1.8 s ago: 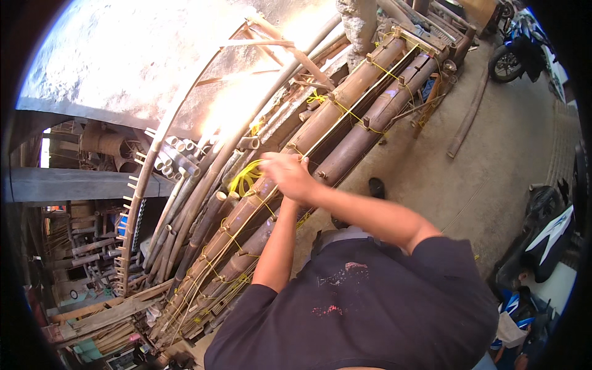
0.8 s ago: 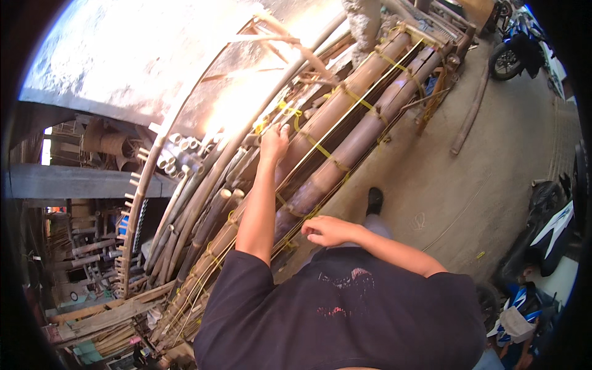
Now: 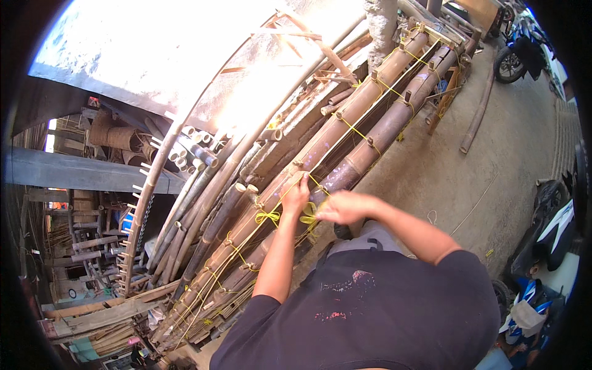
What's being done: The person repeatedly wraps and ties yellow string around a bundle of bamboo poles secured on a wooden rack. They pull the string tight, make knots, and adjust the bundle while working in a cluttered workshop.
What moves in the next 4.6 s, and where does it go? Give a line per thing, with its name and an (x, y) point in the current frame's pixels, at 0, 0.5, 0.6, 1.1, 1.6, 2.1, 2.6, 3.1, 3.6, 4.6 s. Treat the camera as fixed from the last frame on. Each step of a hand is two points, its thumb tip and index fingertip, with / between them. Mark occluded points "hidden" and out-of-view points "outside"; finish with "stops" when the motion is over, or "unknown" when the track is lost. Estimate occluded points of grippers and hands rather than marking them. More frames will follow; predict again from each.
yellow string: (236, 250) (236, 250) (236, 250) (236, 250) (236, 250) (236, 250) (236, 250) (215, 261) (240, 257) (190, 281)
left hand: (306, 174)/(306, 174) (287, 141)/(287, 140) (268, 154)/(266, 149) (268, 209)/(270, 204) (252, 191)/(259, 190) (213, 229)/(207, 220) (196, 289)/(194, 284) (248, 240)/(245, 235) (238, 241)/(240, 240) (219, 267)/(215, 261)
right hand: (320, 214)/(333, 216) (319, 238)/(314, 229) (305, 256)/(298, 248) (238, 193)/(256, 184) (279, 256)/(291, 259) (310, 266)/(309, 252) (273, 287)/(275, 277) (207, 268)/(208, 265) (254, 287)/(266, 285) (189, 278)/(196, 277)

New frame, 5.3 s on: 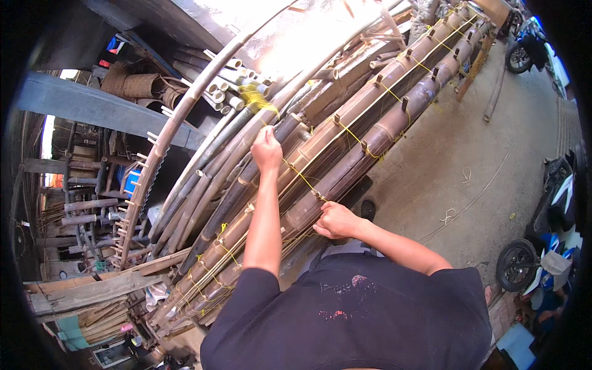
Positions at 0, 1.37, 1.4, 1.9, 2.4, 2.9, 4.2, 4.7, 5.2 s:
yellow string: hidden (270, 230) (264, 229) (263, 216) (265, 218) (261, 225) stops
left hand: (275, 131)/(277, 131) (245, 215)/(250, 210) (238, 213)/(244, 208) (232, 172)/(235, 166) (189, 171)/(193, 169) (248, 248)/(242, 240) (215, 267)/(215, 261) (219, 263)/(221, 256) (189, 239)/(195, 237)
right hand: (316, 228)/(327, 227) (269, 270)/(282, 271) (269, 272)/(283, 274) (276, 266)/(290, 267) (339, 240)/(327, 242) (242, 252)/(237, 256) (241, 280)/(231, 287) (195, 258)/(207, 245) (227, 303)/(239, 299)

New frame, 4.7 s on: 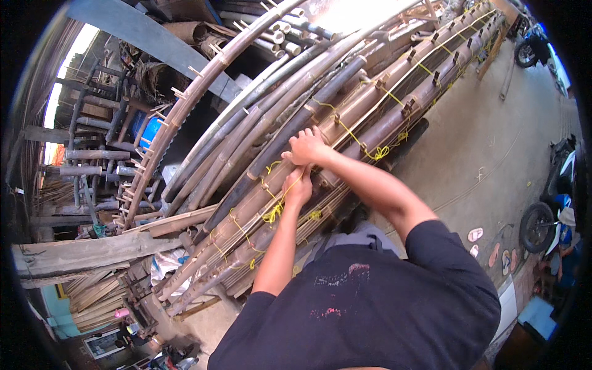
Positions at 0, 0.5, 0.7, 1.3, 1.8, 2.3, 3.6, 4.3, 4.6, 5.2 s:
yellow string: (287, 190) (309, 165) (318, 181) (310, 170) stops
yellow string: (269, 192) (269, 192) (269, 192) (276, 195) (283, 212) (283, 205) (273, 203) stops
yellow string: (240, 229) (240, 229) (240, 229) (240, 229) (240, 229) (240, 229) (249, 239) (249, 231) stops
yellow string: (219, 250) (219, 250) (219, 250) (219, 250) (219, 250) (219, 250) (219, 250) (232, 255) (210, 252) (241, 255)
left hand: (308, 167)/(307, 163) (276, 128)/(282, 129) (282, 129)/(280, 132) (282, 202)/(275, 194) (276, 198)/(277, 200) (252, 164)/(253, 164) (225, 189)/(227, 186) (221, 248)/(225, 246) (229, 257)/(229, 246) (215, 241)/(220, 243)
right hand: (278, 157)/(291, 146) (320, 221)/(334, 216) (410, 173)/(397, 171) (255, 199)/(258, 204) (286, 245)/(299, 240) (284, 252)/(285, 245) (267, 277)/(276, 274) (253, 260)/(243, 265) (196, 261)/(205, 260) (238, 280)/(249, 283)

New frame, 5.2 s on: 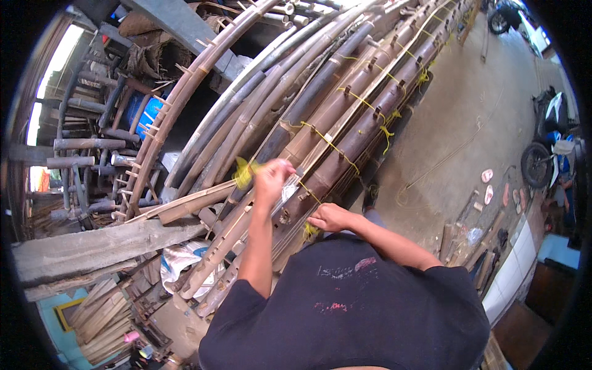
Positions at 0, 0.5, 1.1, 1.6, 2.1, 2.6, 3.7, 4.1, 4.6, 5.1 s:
thin bamboo strip: (453, 150) (453, 150) (453, 150) (453, 150) (453, 150) (455, 148) (490, 8) (452, 14) (410, 24) outside
yellow string: (307, 190) (307, 151) hidden hidden hidden hidden hidden hidden hidden hidden
left hand: (285, 164)/(291, 165) (270, 136)/(263, 135) (430, 72)/(422, 67) (483, 108)/(480, 107) (477, 142)/(473, 143) (476, 138)/(475, 140) (481, 37)/(478, 36) (439, 44)/(431, 51) (379, 59)/(373, 70) outside
right hand: (310, 220)/(322, 224) (364, 201)/(361, 195) (448, 188)/(446, 190) (453, 179)/(449, 181) (463, 140)/(460, 144) (451, 151)/(450, 153) (484, 24)/(481, 25) (450, 17)/(448, 21) (455, 40)/(451, 42) (494, 59)/(492, 59)

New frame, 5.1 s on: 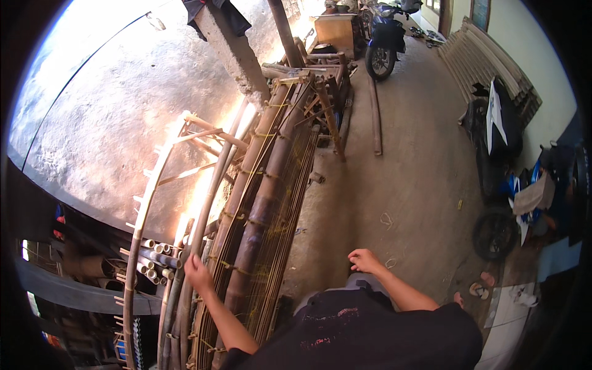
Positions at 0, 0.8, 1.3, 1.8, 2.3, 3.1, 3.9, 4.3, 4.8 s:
thin bamboo strip: (231, 222) (270, 148) (264, 158) (261, 158) (263, 158) (254, 151) (270, 120) (267, 119) (270, 116)
yellow string: hidden (290, 83) (290, 83) (290, 83) (290, 83) (290, 83) (303, 87) (275, 84) (296, 85)
left hand: (195, 257)/(191, 254) (285, 124)/(283, 126) (274, 130)/(273, 133) (276, 127)/(275, 130) (285, 125)/(281, 128) (251, 110)/(253, 112) (296, 98)/(290, 98) (293, 97)/(292, 99) (286, 88)/(289, 91)
right hand: (352, 258)/(349, 259) (348, 169)/(348, 172) (314, 131)/(315, 134) (309, 130)/(315, 136) (259, 97)/(260, 104) (307, 124)/(314, 127) (318, 94)/(315, 95) (264, 96)/(267, 102) (313, 97)/(318, 100)

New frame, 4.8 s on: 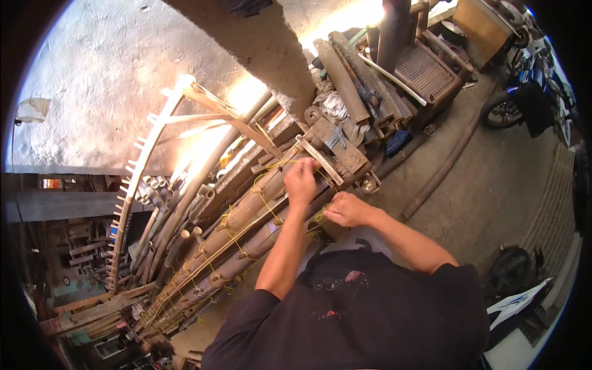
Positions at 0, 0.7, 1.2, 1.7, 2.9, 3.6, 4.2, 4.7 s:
thin bamboo strip: (236, 240) (236, 240) (201, 270) (190, 280) (190, 280) (190, 280) (180, 289) (188, 282)
yellow string: (235, 240) (235, 245) (227, 238) (229, 246) (225, 256) stops
yellow string: hidden (197, 291) (197, 291) hidden (195, 291) (207, 260) (204, 275) (204, 275)
left hand: (309, 160)/(313, 162) (229, 231)/(228, 224) (240, 233)/(242, 228) (214, 197)/(219, 195) (206, 254)/(211, 252) (190, 233)/(190, 228) (197, 270)/(200, 265) (177, 247)/(182, 245)
right hand: (328, 217)/(337, 217) (258, 261)/(255, 264) (213, 225)/(225, 222) (249, 268)/(250, 268) (223, 293)/(233, 294) (208, 304)/(208, 301) (179, 262)/(185, 256) (203, 304)/(212, 304)

